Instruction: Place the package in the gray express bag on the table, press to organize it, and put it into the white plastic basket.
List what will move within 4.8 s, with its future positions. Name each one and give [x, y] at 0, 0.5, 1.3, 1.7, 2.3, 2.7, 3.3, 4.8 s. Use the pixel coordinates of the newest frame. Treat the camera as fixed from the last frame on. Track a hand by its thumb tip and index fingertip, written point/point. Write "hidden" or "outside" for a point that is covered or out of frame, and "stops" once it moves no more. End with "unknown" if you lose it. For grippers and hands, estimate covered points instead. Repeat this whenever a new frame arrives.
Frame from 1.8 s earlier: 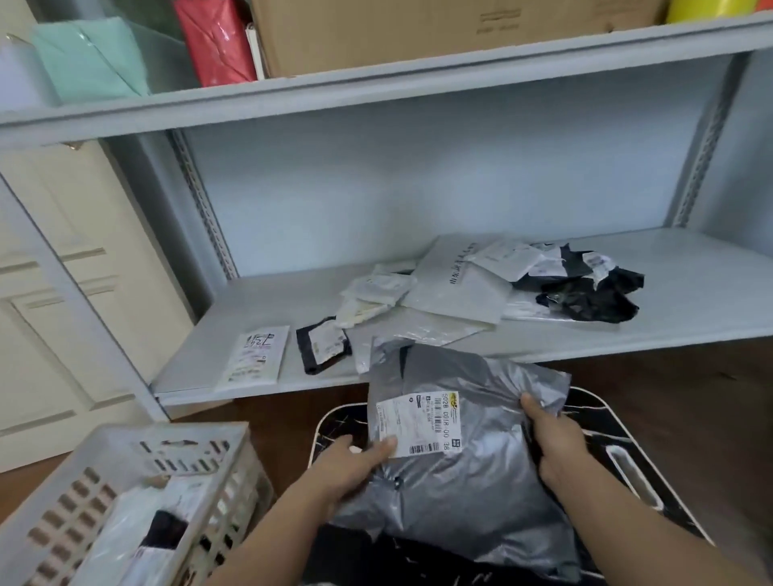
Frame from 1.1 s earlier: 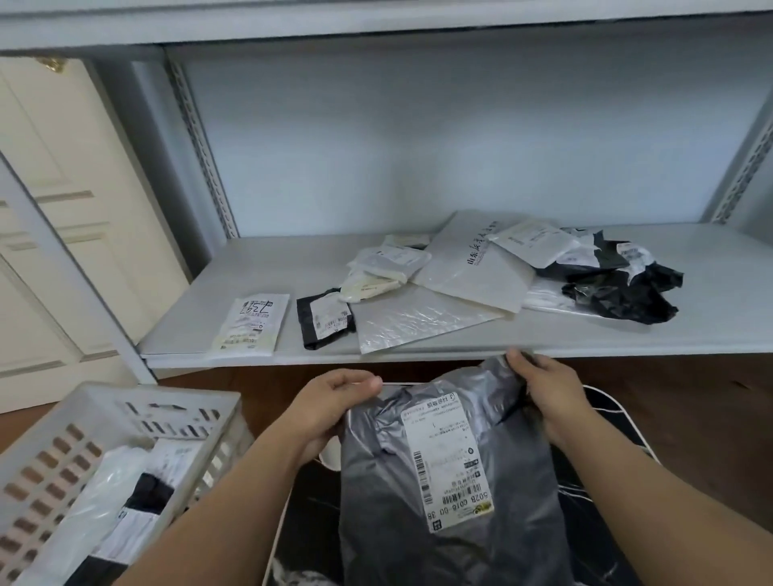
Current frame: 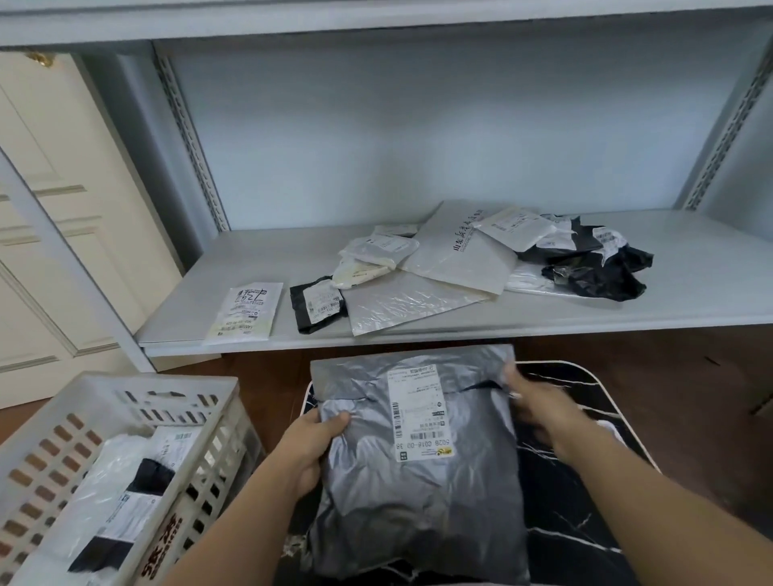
gray express bag: [420, 459] [409, 459] [398, 473] [401, 470] [402, 473] [402, 476] [401, 469] [404, 468]
left hand: [351, 419]/[354, 415] [338, 403]/[301, 389] [392, 440]/[387, 411] [393, 448]/[389, 419] [394, 454]/[390, 426] [395, 455]/[391, 429] [390, 433]/[387, 417] [390, 490]/[388, 459]
right hand: [500, 362]/[496, 395] [461, 406]/[485, 390] [401, 429]/[407, 405] [404, 445]/[410, 410] [403, 446]/[410, 418] [403, 447]/[410, 422] [401, 421]/[410, 399] [398, 498]/[406, 475]

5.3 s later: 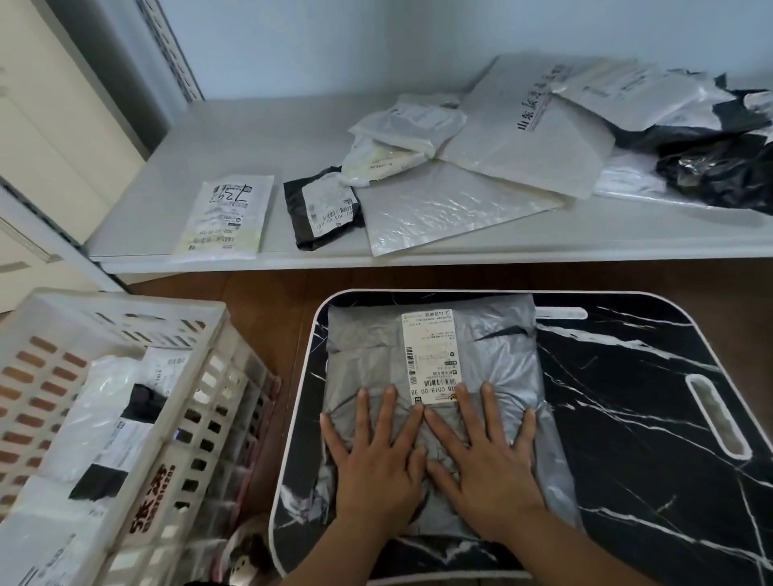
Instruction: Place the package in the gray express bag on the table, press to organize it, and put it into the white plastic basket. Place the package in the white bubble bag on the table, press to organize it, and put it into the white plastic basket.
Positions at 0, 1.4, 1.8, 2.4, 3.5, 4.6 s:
gray express bag: [437, 417] [109, 431] outside [147, 436] [109, 394] [109, 394]
large white bubble bag with red lettering: [529, 126] [529, 126] [529, 126] [529, 126] [529, 126] [516, 137]
left hand: [418, 451]/[414, 414] outside outside [141, 489]/[145, 491] [298, 310]/[285, 292] [443, 243]/[444, 222]
right hand: [431, 457]/[438, 417] [291, 329]/[306, 353] [52, 354]/[94, 344] [100, 451]/[143, 382] [413, 299]/[434, 290] [579, 155]/[586, 142]

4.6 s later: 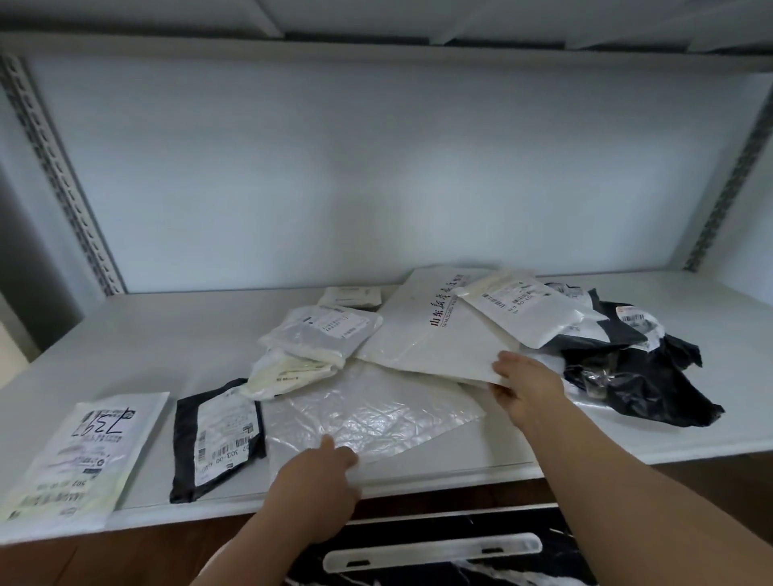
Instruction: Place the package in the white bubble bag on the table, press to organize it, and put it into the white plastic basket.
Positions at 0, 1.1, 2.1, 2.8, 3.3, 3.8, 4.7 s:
large white bubble bag with red lettering: [437, 326] [368, 319] outside outside outside outside outside
small white bubble mailer with label: [522, 307] [540, 332] [477, 403] stops
left hand: [357, 480]/[361, 445] [298, 322]/[298, 298] [97, 552]/[125, 523] outside/[168, 576] outside outside outside
right hand: [489, 368]/[492, 357] [583, 353]/[610, 359] [550, 516]/[539, 515] outside outside outside outside

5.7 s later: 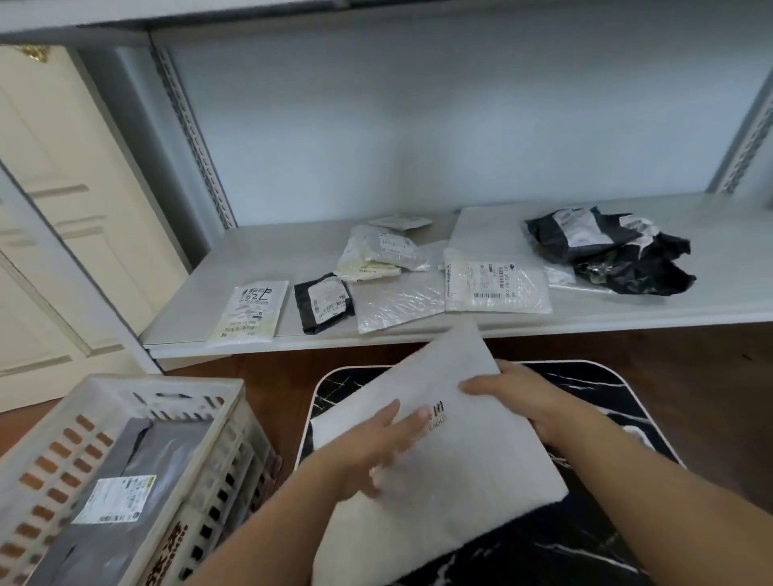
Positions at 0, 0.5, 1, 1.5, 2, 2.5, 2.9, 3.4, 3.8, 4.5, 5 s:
large white bubble bag with red lettering: [429, 459] [399, 488] [399, 476] [402, 456] [404, 464] [404, 463] [410, 469] [417, 467] [380, 422] [17, 380] [25, 453]
left hand: [429, 404]/[400, 400] [328, 426]/[334, 406] [364, 454]/[333, 409] [399, 462]/[391, 432] [399, 457]/[391, 444] [418, 476]/[392, 418] [412, 524]/[390, 425] [424, 532]/[396, 440] [356, 472]/[366, 399] [59, 400]/[93, 373] [103, 480]/[109, 473]
right hand: [460, 385]/[457, 376] [408, 384]/[398, 389] [416, 462]/[421, 412] [402, 471]/[405, 431] [400, 468]/[404, 439] [412, 527]/[412, 435] [430, 478]/[456, 402] [463, 427]/[478, 420] [419, 354]/[427, 346] [300, 320]/[333, 314] [179, 396]/[184, 362]

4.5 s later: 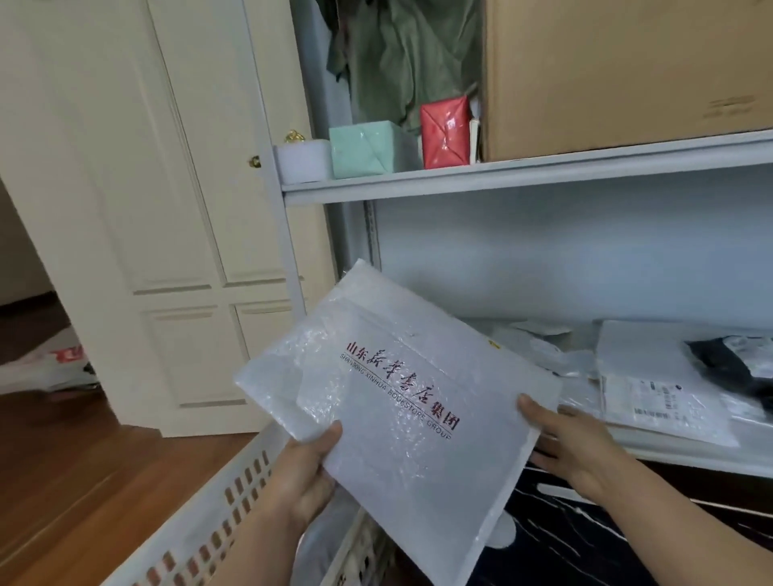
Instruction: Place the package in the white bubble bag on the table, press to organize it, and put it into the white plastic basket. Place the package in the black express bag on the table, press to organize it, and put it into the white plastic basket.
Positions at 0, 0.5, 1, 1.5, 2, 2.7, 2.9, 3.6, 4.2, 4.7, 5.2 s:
large white bubble bag with red lettering: [405, 405] [335, 474] [312, 518] [303, 532] [301, 550] [306, 506] stops
small white bubble mailer with label: [664, 407] [664, 407] [664, 407] [664, 407] [664, 407] [664, 407] [664, 407] [655, 401] [551, 373] [540, 367] [540, 367]
black express bag with orange-logo label: [763, 396] [763, 396] [763, 396] [763, 396] [763, 396] [763, 396] [763, 396] [763, 396] [763, 396] [763, 396] outside
dark gray express bag with long white label: [739, 360] [739, 360] [739, 360] [739, 360] [739, 360] [739, 360] [739, 360] [739, 360] [739, 360] [761, 363] [714, 374]
left hand: [345, 427]/[349, 414] [313, 505]/[310, 501] [275, 548]/[260, 546] [328, 504]/[316, 476] [364, 551]/[352, 519] [375, 451]/[372, 443] [445, 434]/[441, 424] [594, 429]/[590, 406] [610, 450]/[600, 405] [597, 453]/[578, 394] [662, 389]/[612, 370]
right hand: [512, 402]/[521, 402] [382, 447]/[388, 419] [341, 503]/[357, 473] [334, 514]/[370, 494] [344, 503]/[358, 484] [412, 477]/[421, 461] [487, 464]/[493, 457] [682, 427]/[695, 400] [646, 401]/[637, 387] outside [761, 440]/[751, 423]

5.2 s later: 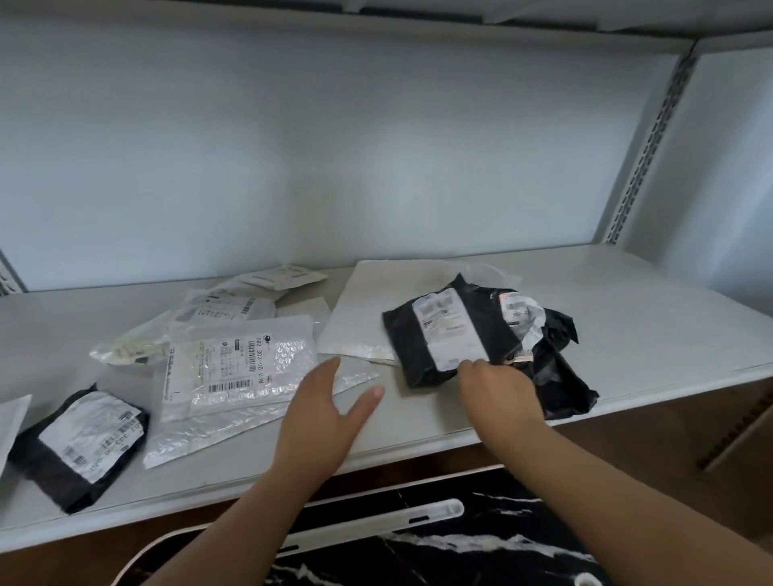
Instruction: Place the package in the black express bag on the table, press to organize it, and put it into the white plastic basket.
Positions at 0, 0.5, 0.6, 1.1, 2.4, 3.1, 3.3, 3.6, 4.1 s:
black express bag with orange-logo label: [546, 356] [411, 526] outside outside outside outside outside outside outside
dark gray express bag with long white label: [449, 330] [282, 536] outside outside outside stops
left hand: [385, 383]/[335, 353] outside outside outside outside outside outside outside outside
right hand: [490, 414]/[481, 395] outside outside outside outside outside outside outside outside

